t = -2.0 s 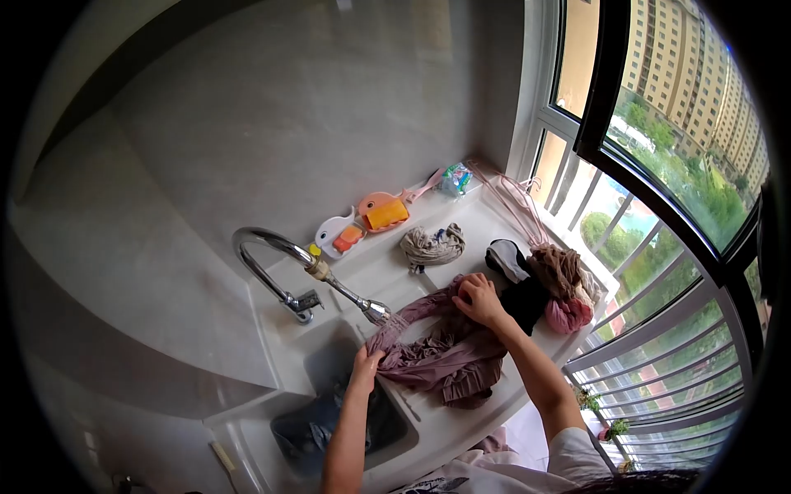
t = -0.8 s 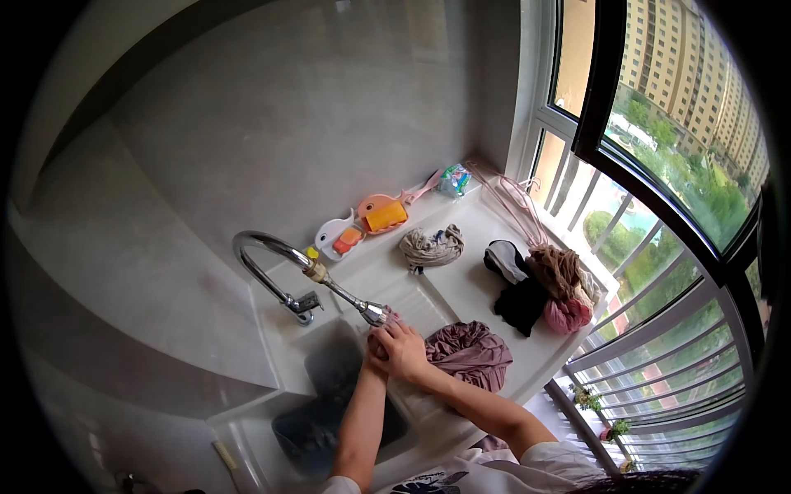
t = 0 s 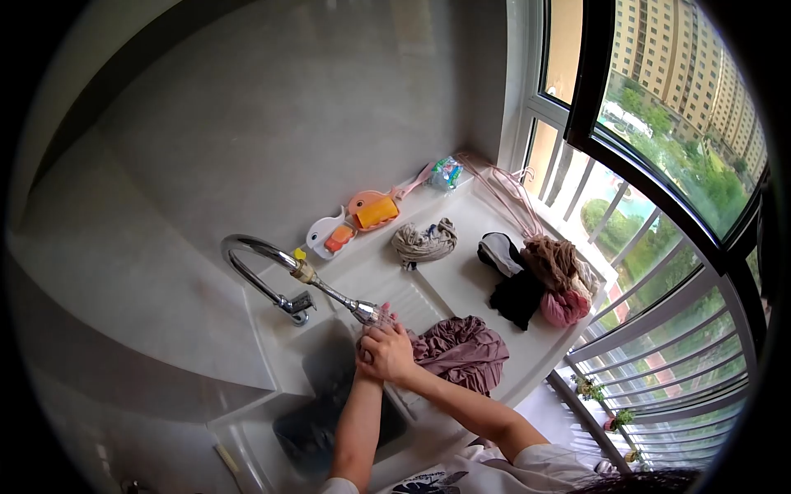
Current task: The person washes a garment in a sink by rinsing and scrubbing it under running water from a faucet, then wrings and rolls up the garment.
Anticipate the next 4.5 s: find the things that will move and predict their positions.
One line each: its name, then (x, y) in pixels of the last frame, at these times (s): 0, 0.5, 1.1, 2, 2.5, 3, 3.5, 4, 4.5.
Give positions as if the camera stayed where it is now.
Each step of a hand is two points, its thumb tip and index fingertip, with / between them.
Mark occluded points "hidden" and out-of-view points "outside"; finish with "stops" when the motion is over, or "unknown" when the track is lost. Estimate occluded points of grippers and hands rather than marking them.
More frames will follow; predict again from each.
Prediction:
mauve garment: (452, 348) (448, 354) (458, 347) (459, 342) (438, 348) (439, 359) (437, 342) (426, 352) (438, 360)
left hand: (378, 313)/(393, 306) (362, 321)/(380, 313) (381, 313)/(396, 308) (388, 310)/(400, 304) (363, 316)/(372, 309) (426, 360)/(418, 364) (360, 336)/(374, 328) (396, 363)/(383, 357) (384, 345)/(386, 336)
right hand: (358, 356)/(365, 343) (359, 363)/(366, 350) (381, 317)/(391, 310) (389, 307)/(396, 303) (421, 281)/(433, 276) (449, 353)/(449, 333) (551, 276)/(545, 268) (419, 308)/(400, 298) (426, 301)/(417, 291)

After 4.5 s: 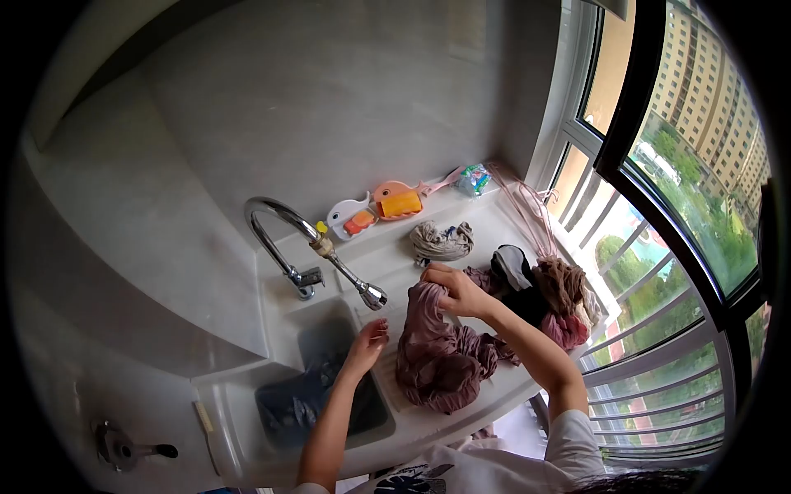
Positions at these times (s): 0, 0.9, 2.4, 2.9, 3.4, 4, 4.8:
mauve garment: (435, 356) (444, 341) (436, 354) (423, 359) (414, 356) (439, 349) (417, 363)
left hand: (384, 333)/(388, 325) (368, 305)/(386, 293) (384, 309)/(401, 306) (383, 333)/(383, 325) (356, 318)/(370, 308) (373, 299)/(394, 293) (366, 314)/(376, 306)
right hand: (436, 296)/(428, 285) (374, 345)/(375, 332) (384, 312)/(394, 310) (427, 310)/(432, 282) (413, 303)/(412, 297) (370, 347)/(371, 324) (409, 344)/(401, 328)

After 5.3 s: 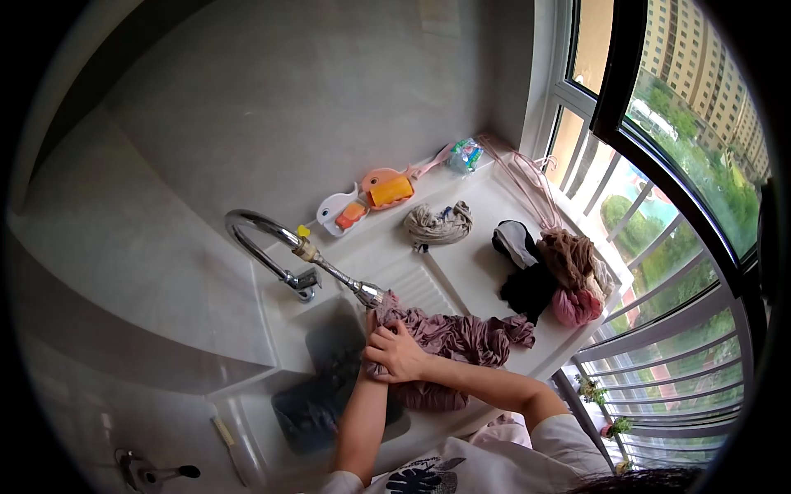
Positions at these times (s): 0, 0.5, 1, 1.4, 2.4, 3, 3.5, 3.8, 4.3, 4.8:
mauve garment: (439, 342) (437, 355) (426, 345) (429, 348) (446, 340) (423, 338) (440, 342) (448, 339) stops
left hand: (371, 304)/(390, 299) (388, 301)/(402, 297) (374, 317)/(374, 311) (384, 315)/(386, 307) (375, 297)/(390, 288) (387, 299)/(398, 289) (376, 309)/(400, 292) (377, 298)/(392, 283) (359, 305)/(390, 289) (372, 308)/(401, 310)
right hand: (379, 361)/(373, 344) (379, 312)/(390, 301) (443, 257)/(438, 250) (409, 289)/(424, 262) (377, 341)/(382, 307) (425, 253)/(405, 253) (379, 367)/(380, 347) (379, 313)/(381, 285) (371, 324)/(385, 301) (377, 319)/(384, 308)

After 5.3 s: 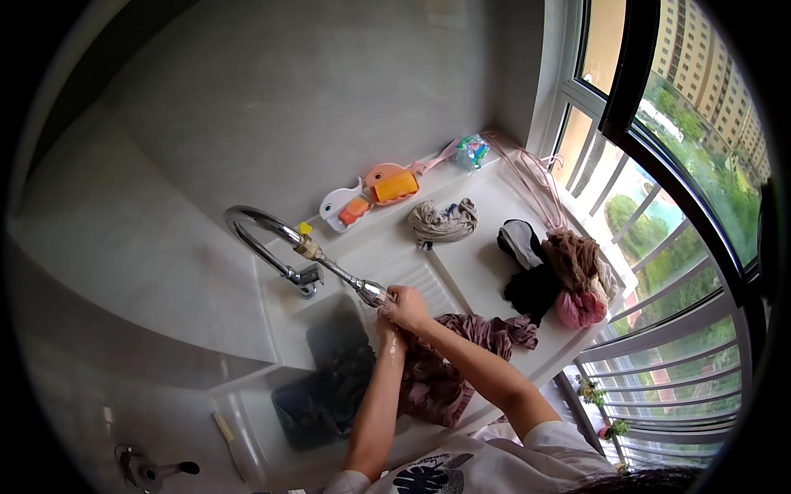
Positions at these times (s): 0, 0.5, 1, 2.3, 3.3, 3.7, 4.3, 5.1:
mauve garment: (442, 361) (444, 339) (426, 344) (427, 355) (434, 356) (430, 353) (423, 352) (443, 339)
left hand: (385, 298)/(396, 296) (375, 314)/(390, 295) (364, 325)/(374, 319) (393, 314)/(396, 307) (385, 298)/(402, 295) (391, 292)/(406, 289) (381, 300)/(402, 298) (385, 292)/(400, 286)
right hand: (382, 299)/(388, 299) (374, 344)/(377, 327) (428, 233)/(441, 213) (429, 295)/(418, 267) (387, 297)/(398, 293) (391, 283)/(401, 287) (404, 301)/(403, 293) (373, 311)/(385, 306)

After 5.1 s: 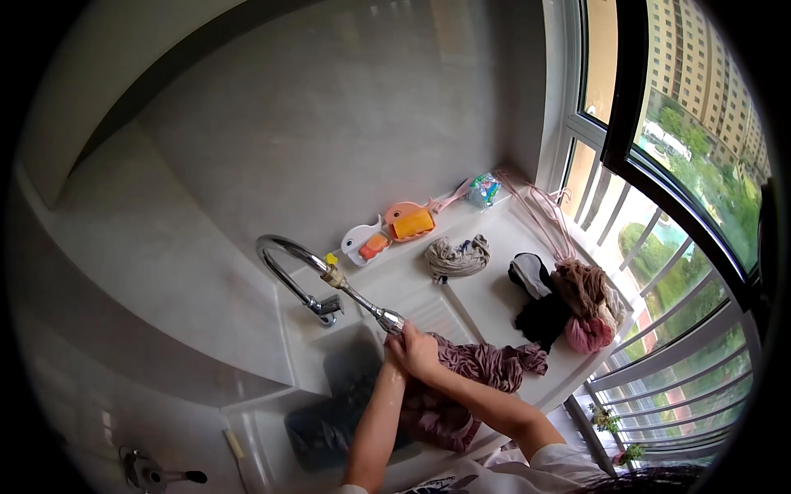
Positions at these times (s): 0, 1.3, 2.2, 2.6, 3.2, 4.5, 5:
mauve garment: (456, 366) (443, 380) (443, 383) (461, 366) (459, 363) (440, 373) (441, 374)
left hand: (402, 322)/(416, 317) (407, 326)/(420, 325) (384, 322)/(404, 315) (405, 332)/(418, 326) (404, 314)/(421, 311) (401, 339)/(401, 318) (398, 335)/(401, 325)
right hand: (390, 338)/(402, 334) (409, 329)/(418, 318) (409, 328)/(411, 336) (395, 334)/(405, 328) (397, 336)/(403, 333) (423, 326)/(431, 315) (434, 290)/(435, 290)

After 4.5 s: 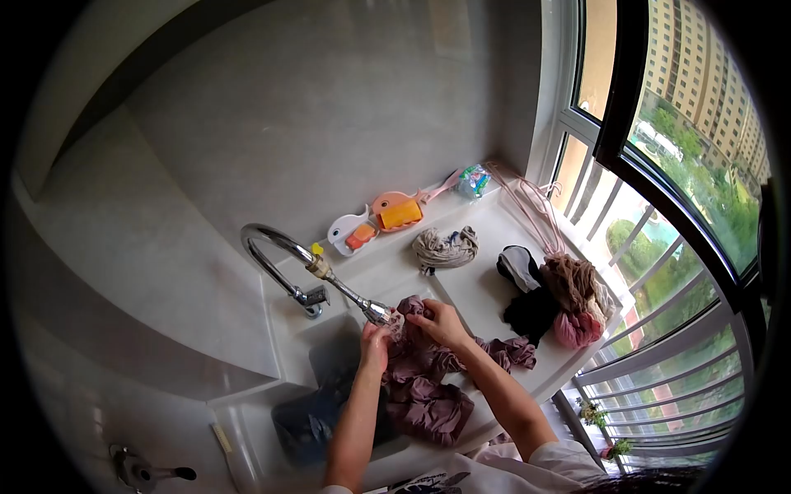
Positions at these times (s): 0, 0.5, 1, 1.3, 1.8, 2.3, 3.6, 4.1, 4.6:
mauve garment: (428, 366) (429, 367) (450, 359) (439, 378) (445, 361) (435, 364) (431, 370) (442, 353) (431, 362)
left hand: (388, 331)/(388, 309) (385, 327)/(388, 317) (381, 309)/(394, 308) (394, 316)/(404, 313) (385, 319)/(402, 316) (396, 308)/(407, 304) (394, 323)/(403, 315) (386, 321)/(402, 315) (398, 321)/(411, 315)
right hand: (410, 318)/(418, 307) (422, 281)/(423, 282) (387, 333)/(397, 306) (393, 323)/(403, 305) (374, 356)/(380, 343) (411, 330)/(410, 294) (394, 319)/(404, 311) (382, 359)/(388, 347) (398, 322)/(407, 315)

